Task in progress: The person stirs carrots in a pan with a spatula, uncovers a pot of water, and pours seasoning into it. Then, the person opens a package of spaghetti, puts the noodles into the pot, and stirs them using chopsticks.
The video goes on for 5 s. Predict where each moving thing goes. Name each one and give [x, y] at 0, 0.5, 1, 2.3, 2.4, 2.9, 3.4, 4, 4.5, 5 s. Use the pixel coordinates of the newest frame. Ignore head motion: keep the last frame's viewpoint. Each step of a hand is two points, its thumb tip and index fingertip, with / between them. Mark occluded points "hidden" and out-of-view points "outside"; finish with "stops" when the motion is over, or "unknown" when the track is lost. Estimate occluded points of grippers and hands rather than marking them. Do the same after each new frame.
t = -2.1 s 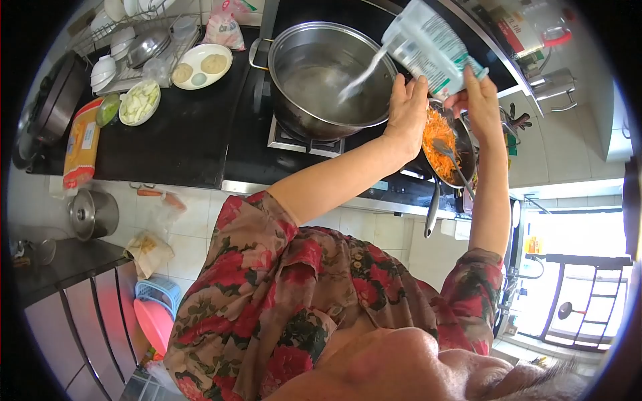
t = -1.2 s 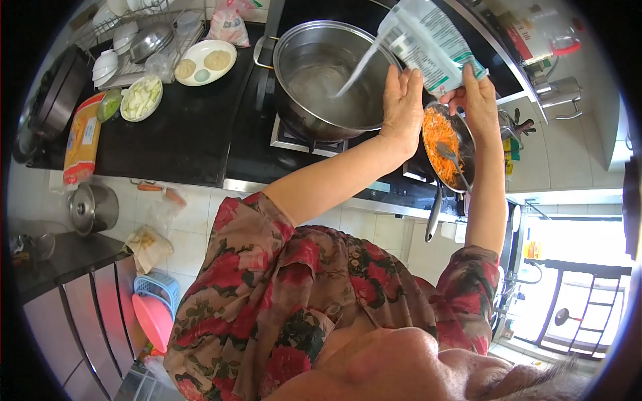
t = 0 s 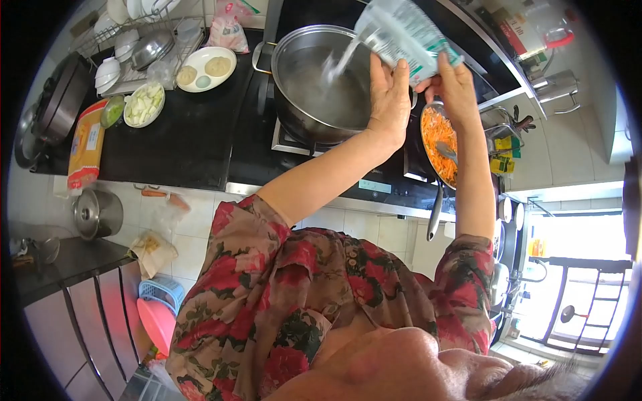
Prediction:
white and teal salt bag: [404, 38] [431, 66] [498, 126] [520, 233] [517, 216] [502, 163] [499, 165] [499, 165] hidden hidden
left hand: [404, 61]/[389, 48] [409, 68]/[416, 60] [476, 126]/[480, 108] [497, 238]/[501, 232] [493, 231]/[498, 226] [492, 209]/[497, 201] [473, 227]/[470, 225] [351, 282]/[347, 275] [197, 288]/[184, 279] [97, 244]/[85, 237]
right hand: [443, 55]/[426, 56] [432, 111]/[421, 101] [477, 183]/[478, 162] [522, 239]/[516, 239] [519, 223]/[513, 224] [505, 165]/[500, 169] [490, 220]/[490, 224] [380, 296]/[368, 290] [219, 287]/[210, 282] [130, 230]/[128, 222]

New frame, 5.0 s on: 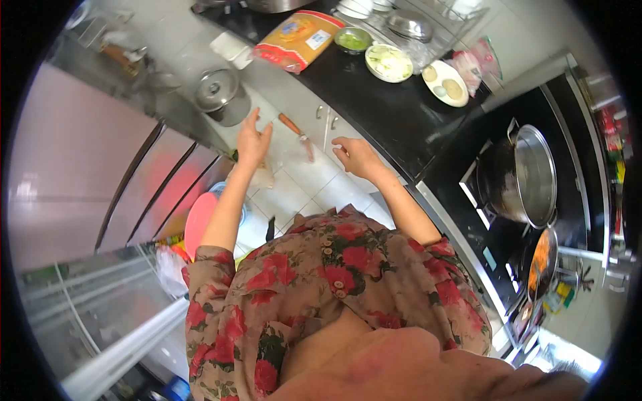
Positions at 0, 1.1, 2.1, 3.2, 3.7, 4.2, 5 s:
red-trimmed spaghetti package: [299, 39] [296, 39] [302, 52] [362, 139] [405, 134] [412, 133] [413, 136]
left hand: [272, 128]/[260, 111] [264, 57]/[268, 49] [278, 46]/[275, 52] [339, 120]/[339, 120] [392, 121]/[389, 110] [384, 161]/[392, 157] [391, 158]/[391, 156]
right hand: [336, 151]/[335, 143] [351, 48]/[352, 53] [323, 58]/[329, 70] [374, 165]/[372, 171] [419, 162]/[414, 167] [403, 199]/[404, 199] [376, 161]/[375, 162]

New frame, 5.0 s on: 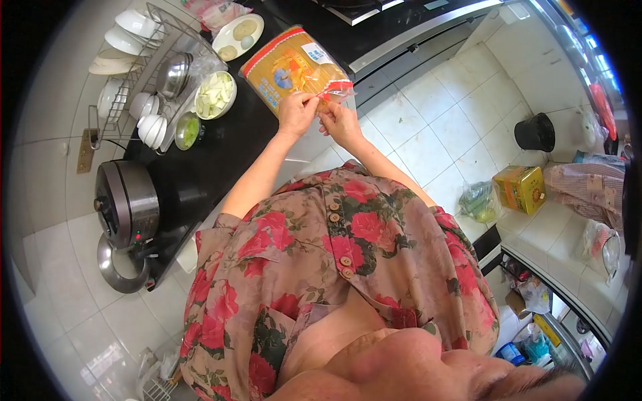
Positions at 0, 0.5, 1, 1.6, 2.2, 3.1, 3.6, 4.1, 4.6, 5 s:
red-trimmed spaghetti package: [295, 72] [296, 68] [294, 72] [294, 72] [284, 67] [279, 71] [290, 70] [282, 71] stops
left hand: [318, 99]/[316, 99] [322, 99]/[318, 101] [316, 94]/[309, 104] [310, 91]/[306, 102] [318, 94]/[311, 100] [315, 92]/[310, 98] [307, 78]/[303, 86] [301, 81]/[294, 89] [305, 86]/[297, 89] [307, 82]/[302, 84]
right hand: [320, 115]/[322, 116] [318, 118]/[315, 120] [315, 114]/[314, 117] [321, 120]/[319, 121] [322, 102]/[323, 95] [316, 110]/[312, 106] [310, 121]/[311, 126] [320, 106]/[316, 105] [311, 101]/[313, 93] [313, 95]/[319, 93]

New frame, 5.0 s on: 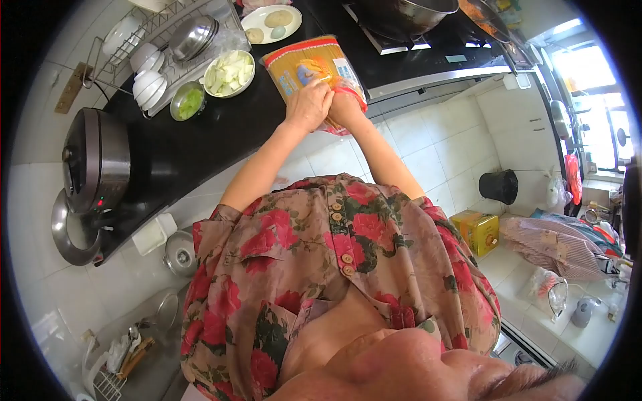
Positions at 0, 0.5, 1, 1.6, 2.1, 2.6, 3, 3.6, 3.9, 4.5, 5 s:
red-trimmed spaghetti package: [314, 77] [318, 80] [328, 79] [325, 72] [319, 80] [324, 87] [331, 85] [331, 85] [331, 85] [318, 83] [310, 83]
bundle of dry spaghetti: hidden hidden hidden hidden hidden [364, 110] [390, 139] [416, 139] [322, 130] [272, 138] [269, 136]
left hand: [333, 94]/[325, 94] [300, 110]/[297, 106] [307, 115]/[304, 108] [317, 121]/[317, 120] [372, 140]/[377, 136] [362, 121]/[365, 113] [387, 152]/[394, 140] [424, 130]/[426, 125] [323, 108]/[323, 111] [273, 121]/[274, 119] [275, 120]/[275, 118]
right hand: [325, 106]/[329, 106] [338, 101]/[348, 99] [351, 109]/[356, 99] [353, 102]/[359, 90] [338, 110]/[344, 99] [373, 138]/[378, 133] [407, 174]/[407, 168] [423, 184]/[419, 175] [371, 138]/[367, 136] [338, 99]/[341, 96] [331, 102]/[335, 97]

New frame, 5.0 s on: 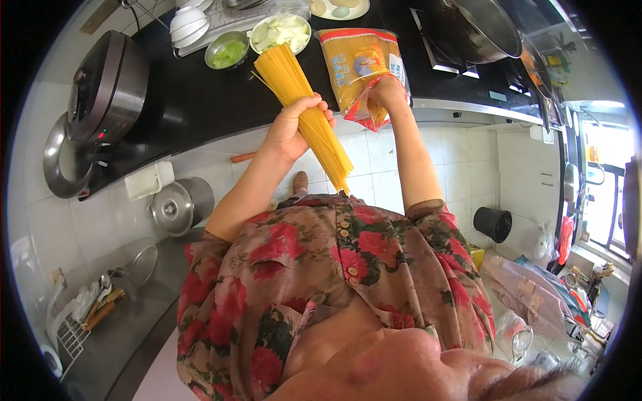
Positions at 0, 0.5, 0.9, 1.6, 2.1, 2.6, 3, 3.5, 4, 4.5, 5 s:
bundle of dry spaghetti: [305, 113] [308, 117] [315, 121] [331, 123] [338, 130] [343, 135] [359, 160] [346, 135] [361, 148] [388, 177] [454, 185]
smaller bundle of dry spaghetti: hidden hidden hidden [387, 109] [385, 113] [394, 125] [400, 138] hidden hidden hidden hidden
left hand: [317, 99]/[316, 97] [321, 103]/[320, 101] [327, 107]/[326, 106] [347, 111]/[347, 111] [355, 120]/[355, 121] [360, 128]/[360, 127] [376, 154]/[373, 150] [361, 121]/[371, 117] [368, 150]/[379, 143] [405, 178]/[408, 169] [473, 200]/[475, 191]
right hand: [371, 96]/[377, 92] [372, 94]/[380, 92] [370, 88]/[378, 87] [379, 113]/[385, 104] [380, 126]/[389, 114] [394, 149]/[393, 144] [396, 160]/[395, 157] [366, 154]/[372, 142] [380, 179]/[387, 163] [410, 201]/[417, 192] [460, 223]/[482, 201]

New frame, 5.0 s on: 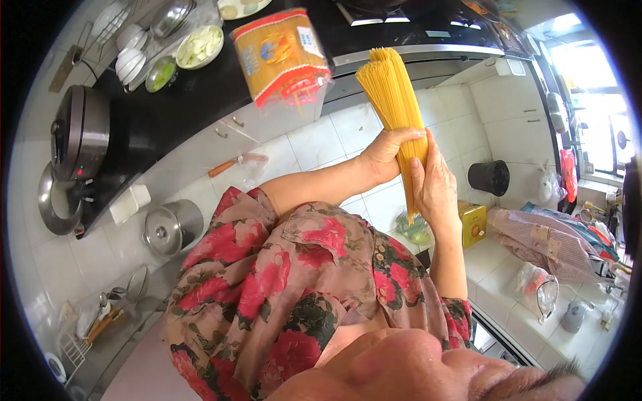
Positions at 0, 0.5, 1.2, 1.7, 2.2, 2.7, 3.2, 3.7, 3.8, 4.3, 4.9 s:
bundle of dry spaghetti: [403, 128] [432, 34] outside outside stops
left hand: [420, 132]/[423, 124] [457, 26]/[452, 24] outside unknown
right hand: [413, 161]/[433, 131] [459, 81]/[466, 35] outside unknown

